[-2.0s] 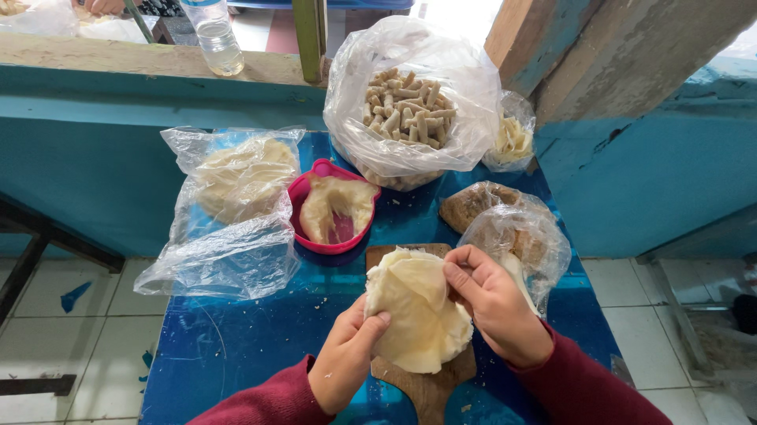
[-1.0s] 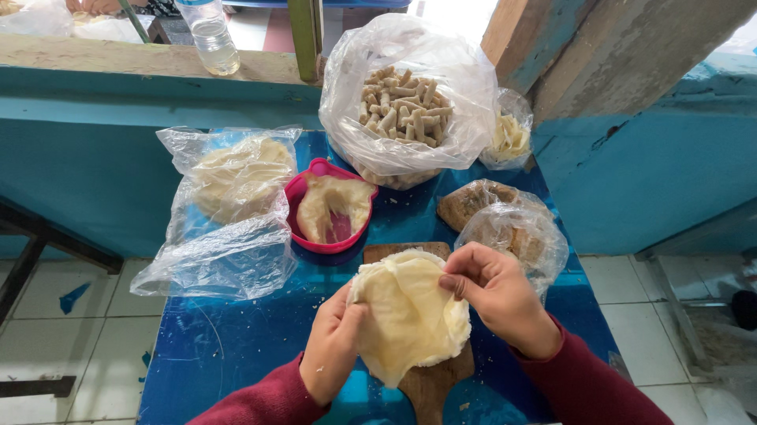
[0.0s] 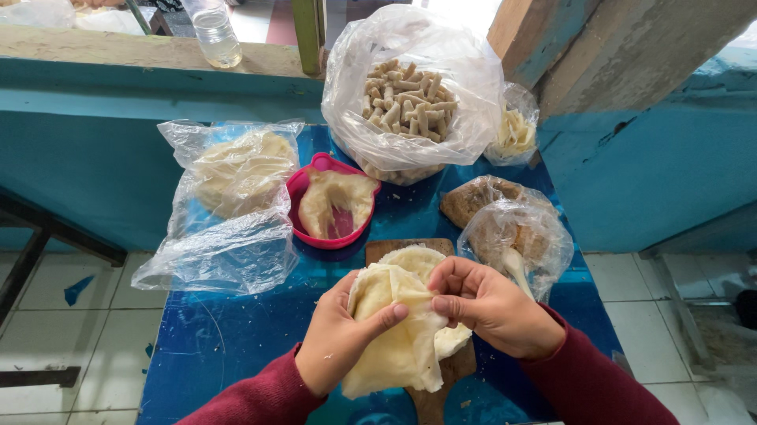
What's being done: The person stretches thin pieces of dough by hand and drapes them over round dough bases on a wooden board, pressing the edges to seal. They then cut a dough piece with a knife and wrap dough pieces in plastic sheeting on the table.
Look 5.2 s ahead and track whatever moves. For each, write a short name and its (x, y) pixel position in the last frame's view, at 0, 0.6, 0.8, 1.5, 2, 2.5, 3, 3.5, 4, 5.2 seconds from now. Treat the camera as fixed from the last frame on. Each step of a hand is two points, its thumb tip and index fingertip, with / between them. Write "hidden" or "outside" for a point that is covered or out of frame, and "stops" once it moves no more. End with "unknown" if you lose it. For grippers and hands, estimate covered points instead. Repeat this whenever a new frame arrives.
pale yellow layered dough sheets: (393, 328) (396, 315) (390, 309) (246, 226) (240, 243) stops
thin round dough sheet: hidden hidden hidden (457, 257) (465, 239) (412, 295) (450, 262) (410, 285) (408, 298) (400, 309)
left hand: (404, 311)/(396, 279) (384, 290)/(400, 283) (363, 281)/(381, 273) (202, 206)/(219, 193) (345, 252)/(344, 226) (371, 281)/(419, 271) (388, 284)/(429, 284) (392, 293)/(418, 269) (418, 329)/(420, 273) (381, 297)/(400, 264)
right hand: (438, 300)/(435, 289) (435, 298)/(422, 263) (433, 288)/(432, 254) (471, 234)/(453, 225) (468, 250)/(459, 233) (463, 272)/(458, 233) (476, 265)/(473, 255) (432, 309)/(436, 297) (436, 311)/(431, 297) (427, 324)/(417, 309)

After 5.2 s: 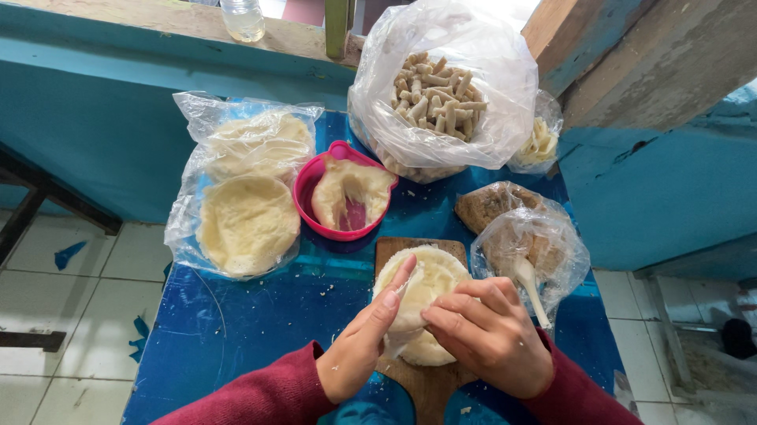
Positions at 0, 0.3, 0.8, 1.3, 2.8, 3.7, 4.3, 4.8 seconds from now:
thin round dough sheet: (408, 309) (411, 304) (416, 302) (418, 302) (392, 276) (406, 287) (407, 284) (405, 295)
left hand: (390, 295)/(410, 262) (392, 298)/(398, 248) (401, 343)/(384, 246) (411, 351)/(395, 261) (379, 291)/(346, 230) (394, 300)/(363, 228) (384, 293)/(355, 225) (392, 287)/(362, 226)
right hand: (435, 327)/(428, 311) (452, 337)/(433, 318) (433, 334)/(435, 319) (429, 327)/(434, 317) (450, 297)/(448, 286) (437, 309)/(434, 296) (447, 291)/(457, 287) (444, 302)/(434, 287)

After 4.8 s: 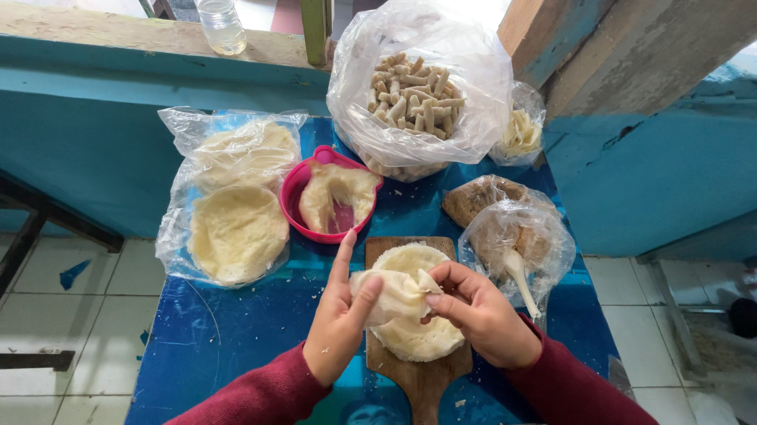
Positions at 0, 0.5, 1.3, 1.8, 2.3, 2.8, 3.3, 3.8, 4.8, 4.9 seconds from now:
thin round dough sheet: (394, 294) (395, 296) (371, 255) (425, 300) (429, 298) (422, 292) (427, 299) (428, 307) (412, 337) (412, 337)
small torn dough scrap: hidden hidden (458, 260) (488, 386) hidden hidden hidden hidden hidden hidden
left hand: (381, 286)/(350, 229) (395, 308)/(358, 235) (355, 228)/(340, 153) (429, 316)/(475, 282) (412, 327)/(437, 281) (429, 322)/(416, 298) (395, 303)/(403, 291) (388, 332)/(404, 314) (265, 247)/(262, 227) (240, 230)/(237, 216)
right hand: (432, 299)/(422, 285) (431, 315)/(433, 294) (464, 268)/(460, 264) (505, 396)/(475, 347) outside (436, 298)/(430, 286) (446, 281)/(445, 273) (464, 313)/(458, 298) (441, 255)/(443, 248) (438, 256)/(437, 248)

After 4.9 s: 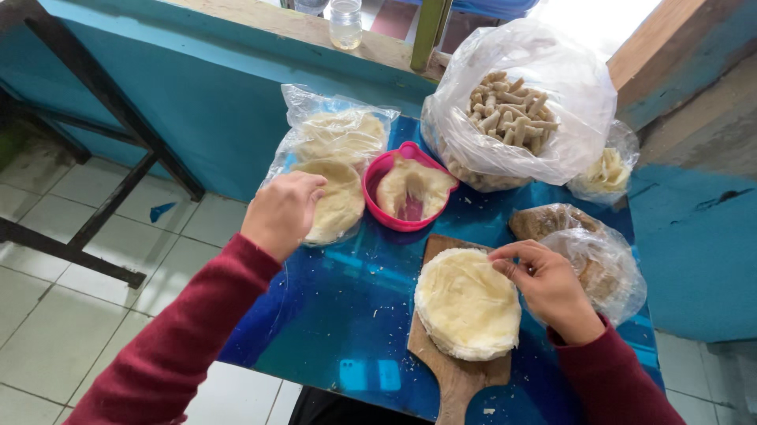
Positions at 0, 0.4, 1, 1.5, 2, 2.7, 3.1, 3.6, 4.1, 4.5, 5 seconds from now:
pale yellow layered dough sheets: (330, 201) (328, 203) (418, 226) (474, 264) (483, 282) (458, 271) (436, 238) (412, 205) (416, 209) (418, 210) (433, 209)
thin round dough sheet: hidden hidden hidden hidden hidden (507, 271) (529, 273) (459, 282) (454, 281) (450, 290) (448, 284)
left hand: (321, 193)/(321, 181) (323, 188)/(307, 174) (400, 198)/(420, 196) (454, 256)/(485, 249) (463, 321)/(478, 271) (438, 269)/(469, 236) (401, 230)/(445, 202) (386, 208)/(411, 175) (392, 213)/(414, 183) (394, 213)/(416, 182) (418, 242)/(441, 186)
right hand: (493, 262)/(493, 255) (494, 262)/(498, 245) (479, 298)/(495, 283) (478, 312)/(480, 301) (490, 314)/(487, 305) (535, 269)/(505, 259) (592, 253)/(561, 250) (467, 320)/(455, 301) (448, 331)/(446, 311) (464, 265)/(468, 263) (485, 243)/(498, 228)

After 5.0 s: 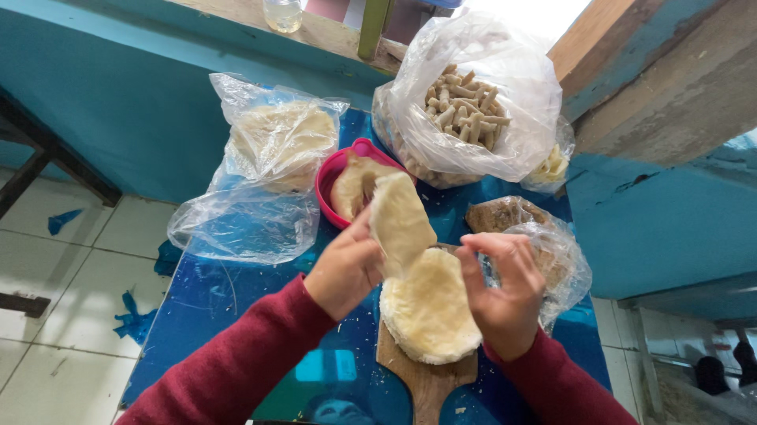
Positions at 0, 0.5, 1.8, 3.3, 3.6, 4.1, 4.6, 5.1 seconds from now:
pale yellow layered dough sheets: (400, 222) (409, 235) (412, 253) (415, 252) (403, 238) (377, 223) (352, 207) (356, 213)
thin round dough sheet: hidden hidden hidden hidden (466, 250) (516, 226) (493, 242) (430, 299)
left hand: (383, 254)/(403, 191) (416, 268)/(414, 215) (394, 233)/(412, 232) (373, 230)/(411, 222) (358, 218)/(400, 206) (327, 204)/(362, 185) (308, 198)/(338, 177) (317, 201)/(346, 182)
right hand: (453, 252)/(465, 235) (424, 274)/(421, 229) (419, 283)/(433, 262) (475, 244)/(458, 236) (506, 238)/(490, 229) (566, 200)/(553, 194) (523, 211)/(507, 205) (428, 339)/(411, 318)

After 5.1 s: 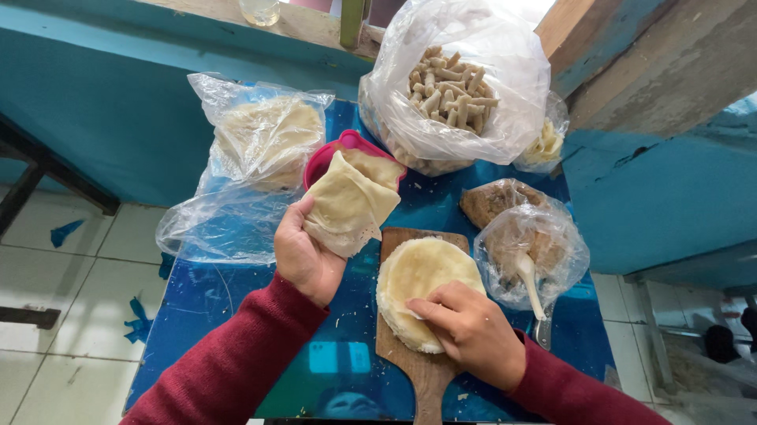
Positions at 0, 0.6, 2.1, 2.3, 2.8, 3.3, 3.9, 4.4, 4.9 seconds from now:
pale yellow layered dough sheets: (348, 205) (353, 206) (416, 251) (418, 241) (406, 224) (409, 223) (431, 295) (436, 295) (441, 312)
thin round dough sheet: (428, 287) (424, 294) (436, 307) (436, 307) (436, 307) (436, 307) hidden hidden hidden
thin round dough sheet: hidden hidden hidden hidden (488, 209) (603, 204) (598, 203) (599, 205) (508, 254)
left hand: (307, 195)/(336, 175) (315, 196)/(345, 177) (396, 255)/(431, 248) (389, 243)/(421, 231) (352, 217)/(393, 200) (350, 205)/(390, 172) (419, 276)/(434, 263) (426, 274)/(428, 224) (494, 269)/(486, 266)
right hand: (428, 326)/(409, 307) (423, 260)/(416, 242) (426, 259)/(425, 253) (461, 228)/(451, 229) (531, 194)/(513, 191) (659, 210)/(644, 193) (649, 199)/(635, 194) (655, 193)/(639, 190) (549, 228)/(534, 223)

